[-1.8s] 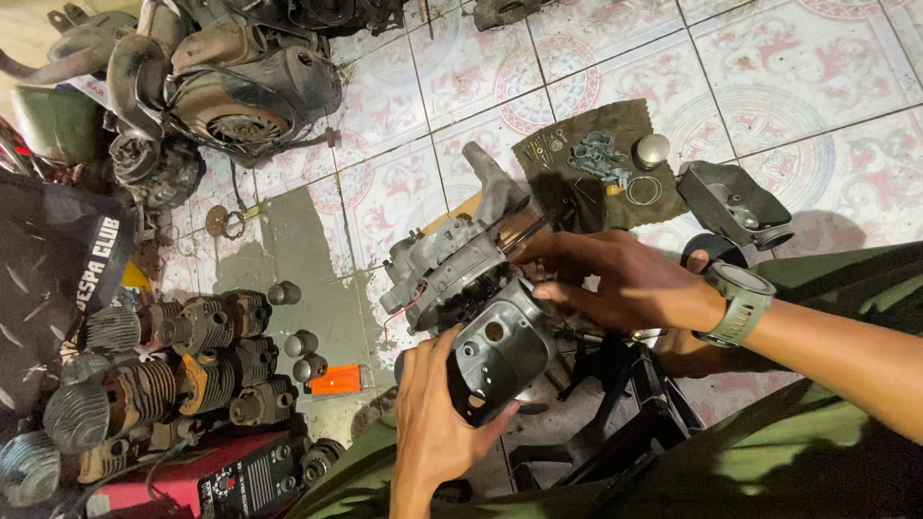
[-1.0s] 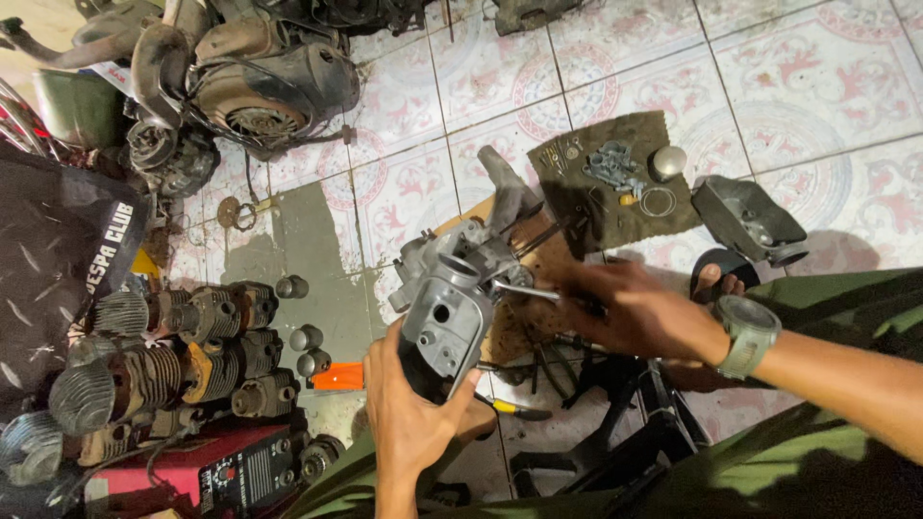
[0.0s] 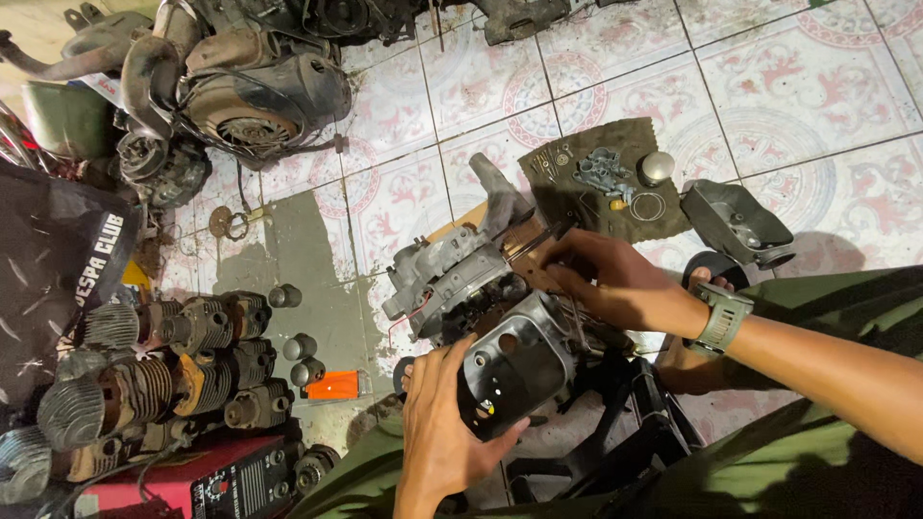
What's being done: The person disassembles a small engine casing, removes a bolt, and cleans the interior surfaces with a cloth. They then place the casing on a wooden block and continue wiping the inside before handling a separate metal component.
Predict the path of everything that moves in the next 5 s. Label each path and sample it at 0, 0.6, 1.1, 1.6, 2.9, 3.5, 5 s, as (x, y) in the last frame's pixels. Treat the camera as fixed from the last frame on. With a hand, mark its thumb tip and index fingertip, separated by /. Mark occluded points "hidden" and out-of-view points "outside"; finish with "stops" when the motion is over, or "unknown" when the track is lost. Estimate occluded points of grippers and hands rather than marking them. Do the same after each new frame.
gray metal carburetor box casing: (512, 368) (471, 346) (472, 342) (482, 341) (514, 366) (456, 338) (470, 341)
slim metal wrench: (574, 306) (536, 312) (541, 305) (533, 297) hidden (541, 295) (551, 300)
left hand: (524, 414)/(472, 339) (495, 397)/(431, 331) (496, 398)/(443, 329) (506, 395)/(453, 334) (533, 414)/(474, 338) (484, 390)/(413, 328) (500, 397)/(429, 330)
right hand: (549, 271)/(535, 267) (551, 315)/(524, 302) (549, 318)/(524, 288) (561, 313)/(538, 289) (545, 291)/(528, 262) (552, 299)/(548, 290) (556, 279)/(572, 300)

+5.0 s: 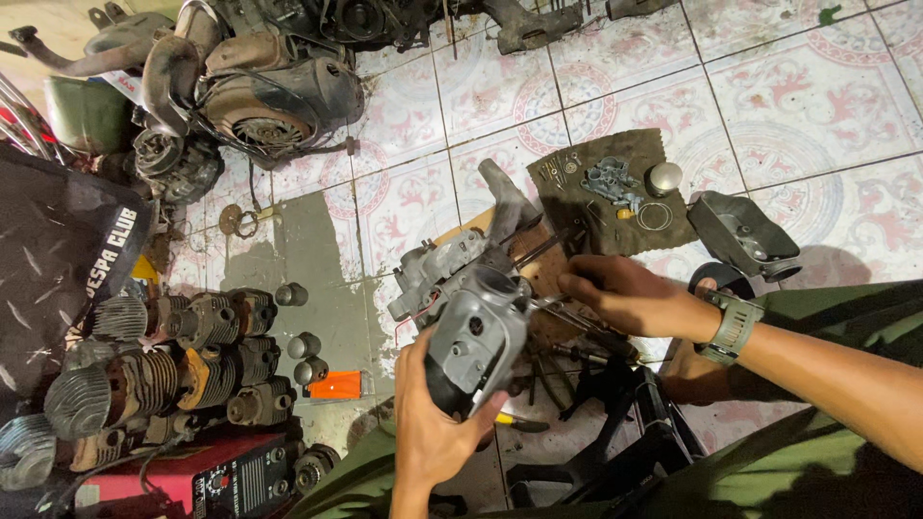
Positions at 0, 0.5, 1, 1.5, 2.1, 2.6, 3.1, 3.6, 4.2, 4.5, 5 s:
gray metal carburetor box casing: (476, 339) (459, 335) (494, 345) (499, 348) (505, 350) (504, 353) (505, 352) (511, 354) (475, 344) stops
slim metal wrench: (557, 301) (559, 300) (552, 307) (556, 299) (553, 283) (544, 291) (540, 286) (543, 290) (556, 306) (548, 303) (537, 303)
left hand: (504, 394)/(436, 327) (486, 381)/(417, 325) (523, 391)/(454, 328) (526, 396)/(462, 331) (526, 401)/(467, 329) (526, 402)/(465, 330) (527, 403)/(465, 330) (534, 407)/(470, 331) (499, 392)/(436, 328) stops
right hand: (562, 280)/(577, 302) (554, 309)/(556, 300) (554, 317)/(547, 292) (566, 313)/(553, 295) (551, 310)/(560, 302) (547, 314)/(540, 302) (547, 310)/(530, 285) (547, 299)/(523, 271) (550, 310)/(563, 311) (553, 313)/(530, 293) (558, 322)/(527, 295)

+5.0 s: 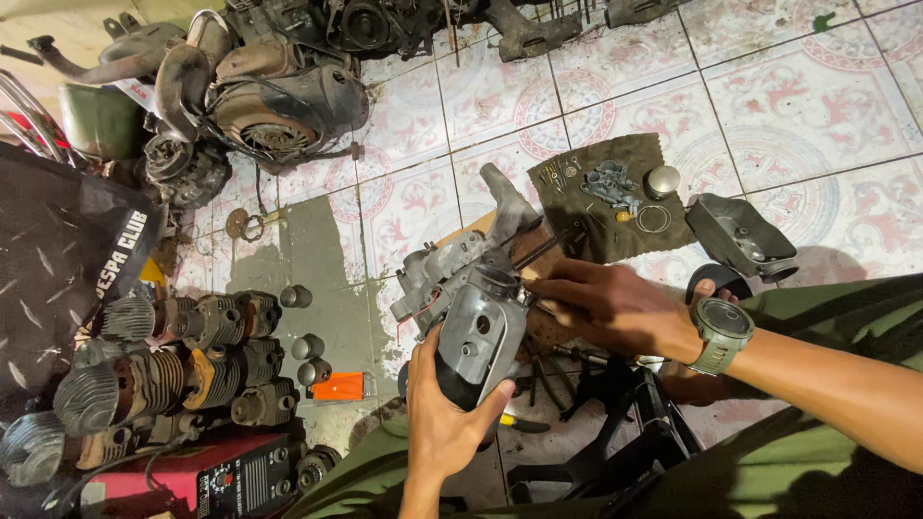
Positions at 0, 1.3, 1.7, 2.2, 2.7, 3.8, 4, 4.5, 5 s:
gray metal carburetor box casing: (479, 339) (515, 354) (454, 331) (504, 351) (493, 346) (523, 365) (476, 337) (495, 348) (527, 365)
slim metal wrench: (535, 298) (573, 310) (540, 286) (556, 297) (563, 300) (584, 319) (553, 299) (555, 305) (588, 317)
left hand: (505, 385)/(442, 324) (537, 410)/(474, 329) (485, 374)/(413, 322) (526, 398)/(463, 328) (514, 398)/(452, 327) (541, 417)/(484, 338) (502, 389)/(434, 323) (520, 395)/(456, 328) (545, 418)/(487, 337)
right hand: (555, 316)/(526, 291) (553, 279)/(545, 260) (550, 298)/(538, 277) (544, 314)/(535, 279) (562, 278)/(547, 277) (553, 273)/(554, 277) (554, 276)/(553, 293) (552, 314)/(542, 302) (560, 269)/(559, 272)

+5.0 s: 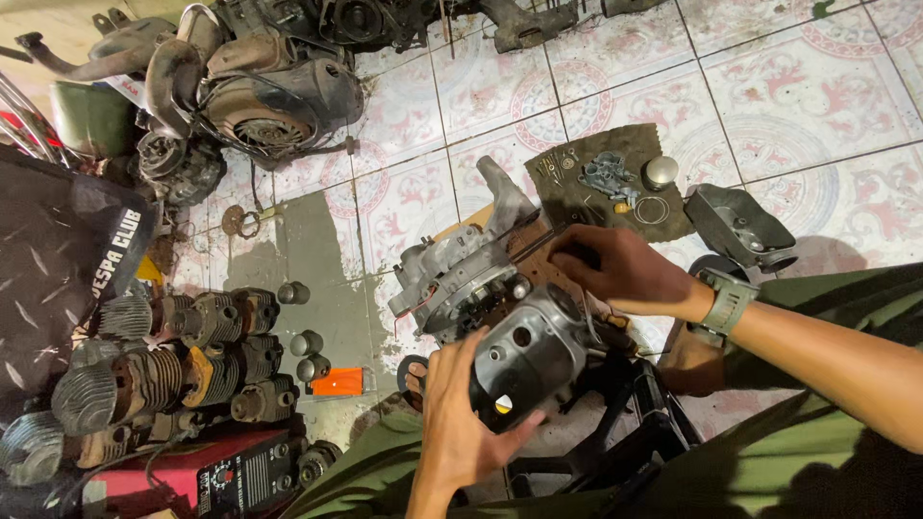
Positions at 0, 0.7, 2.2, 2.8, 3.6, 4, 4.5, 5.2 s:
gray metal carburetor box casing: (525, 358) (469, 328) (493, 340) (531, 356) (514, 349) (513, 349) (510, 345) (494, 338)
slim metal wrench: (586, 308) (548, 293) (555, 301) (584, 308) (549, 284) (545, 279) (548, 277) (553, 291)
left hand: (543, 410)/(484, 330) (496, 372)/(429, 319) (519, 382)/(455, 324) (544, 407)/(491, 330) (533, 395)/(473, 322) (536, 396)/(474, 322) (531, 394)/(469, 321) (520, 390)/(452, 322)
right hand: (557, 261)/(556, 264) (550, 305)/(538, 289) (551, 309)/(540, 293) (546, 274)/(547, 275) (547, 296)/(521, 282) (550, 294)/(522, 268) (545, 287)/(527, 275) (556, 282)/(534, 275)

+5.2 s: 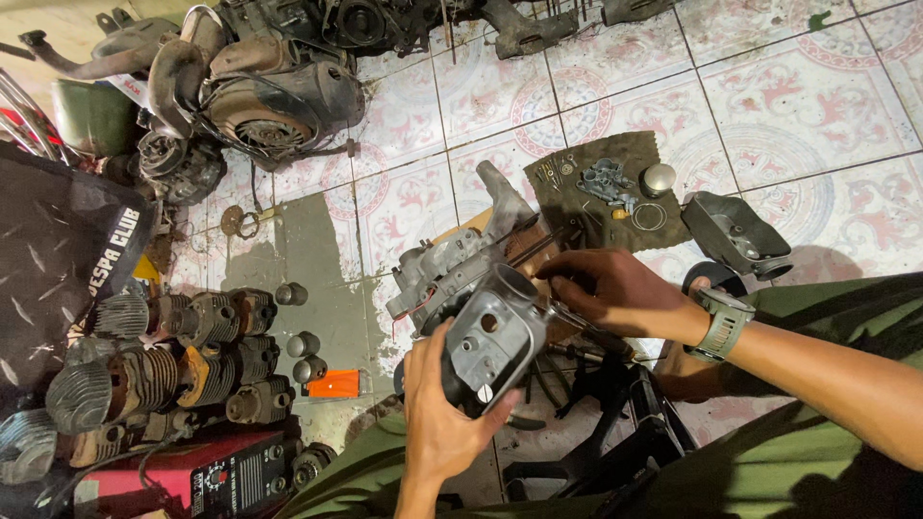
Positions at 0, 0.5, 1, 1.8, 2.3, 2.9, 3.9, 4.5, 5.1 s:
gray metal carburetor box casing: (492, 340) (460, 328) (501, 344) (512, 348) (515, 350) (515, 353) (492, 341) (457, 329) (483, 336)
slim metal wrench: (551, 294) (536, 297) (561, 291) (547, 277) (544, 277) (543, 278) (557, 291) (547, 300) (544, 291)
left hand: (517, 393)/(451, 323) (491, 370)/(415, 319) (525, 386)/(461, 322) (534, 392)/(473, 323) (535, 393)/(473, 324) (535, 394)/(475, 324) (520, 390)/(449, 323) (490, 372)/(413, 320) (510, 382)/(442, 323)
right hand: (554, 285)/(533, 278) (549, 302)/(549, 301) (546, 302)/(546, 287) (543, 296)/(540, 271) (542, 293)/(542, 269) (541, 292)/(537, 278) (563, 279)/(533, 276) (548, 307)/(551, 308) (550, 307)/(539, 294)

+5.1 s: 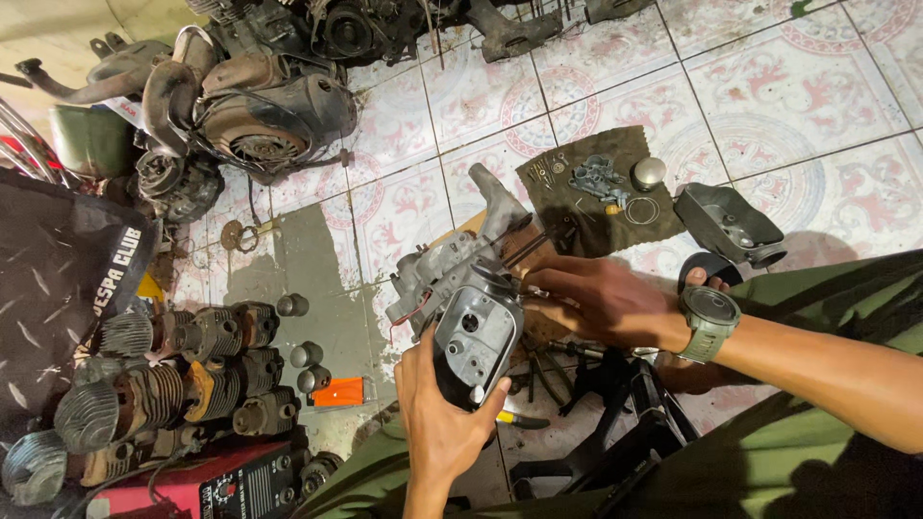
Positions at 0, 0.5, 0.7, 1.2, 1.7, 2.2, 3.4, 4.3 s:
gray metal carburetor box casing: (475, 337) (499, 348) (502, 350) (501, 352) (504, 351) (472, 337) (460, 336) (468, 337)
slim metal wrench: (531, 290) (522, 269) (522, 274) (529, 275) (535, 275) (537, 286) (511, 290) (519, 299)
left hand: (503, 381)/(433, 326) (522, 391)/(456, 327) (523, 390)/(459, 326) (522, 393)/(459, 327) (525, 391)/(460, 326) (500, 383)/(426, 323) (489, 379)/(413, 327) (498, 381)/(425, 326)
right hand: (538, 305)/(526, 292) (526, 290)/(512, 244) (528, 289)/(512, 245) (530, 289)/(522, 280) (534, 281)/(512, 254) (541, 295)/(521, 280) (532, 311)/(509, 292) (551, 312)/(520, 299)

